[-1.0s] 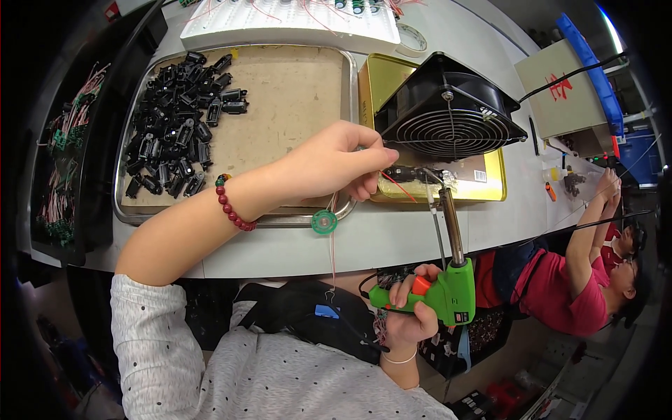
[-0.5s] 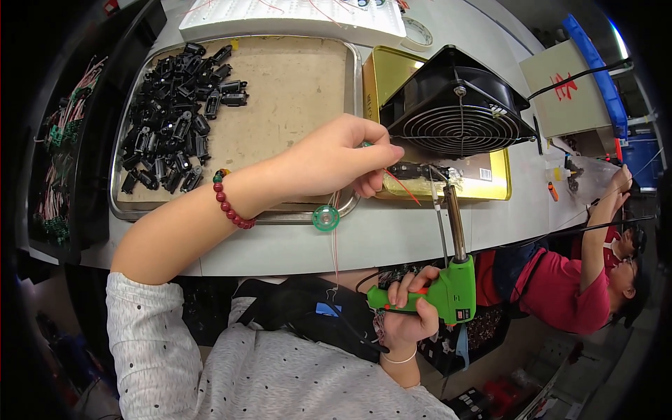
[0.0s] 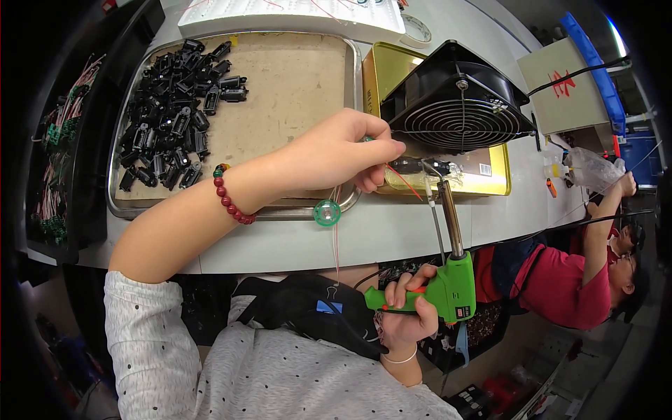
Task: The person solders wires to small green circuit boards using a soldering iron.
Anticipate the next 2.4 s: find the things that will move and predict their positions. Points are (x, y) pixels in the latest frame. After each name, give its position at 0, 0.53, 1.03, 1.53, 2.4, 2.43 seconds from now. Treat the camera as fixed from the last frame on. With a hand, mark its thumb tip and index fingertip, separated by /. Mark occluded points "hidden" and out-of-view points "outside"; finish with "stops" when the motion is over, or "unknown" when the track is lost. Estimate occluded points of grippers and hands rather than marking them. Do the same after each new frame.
left hand: (402, 147)/(383, 167) (403, 146)/(383, 167) (400, 147)/(381, 166) (399, 147)/(374, 164) (391, 151)/(367, 163) (390, 153)/(366, 161)

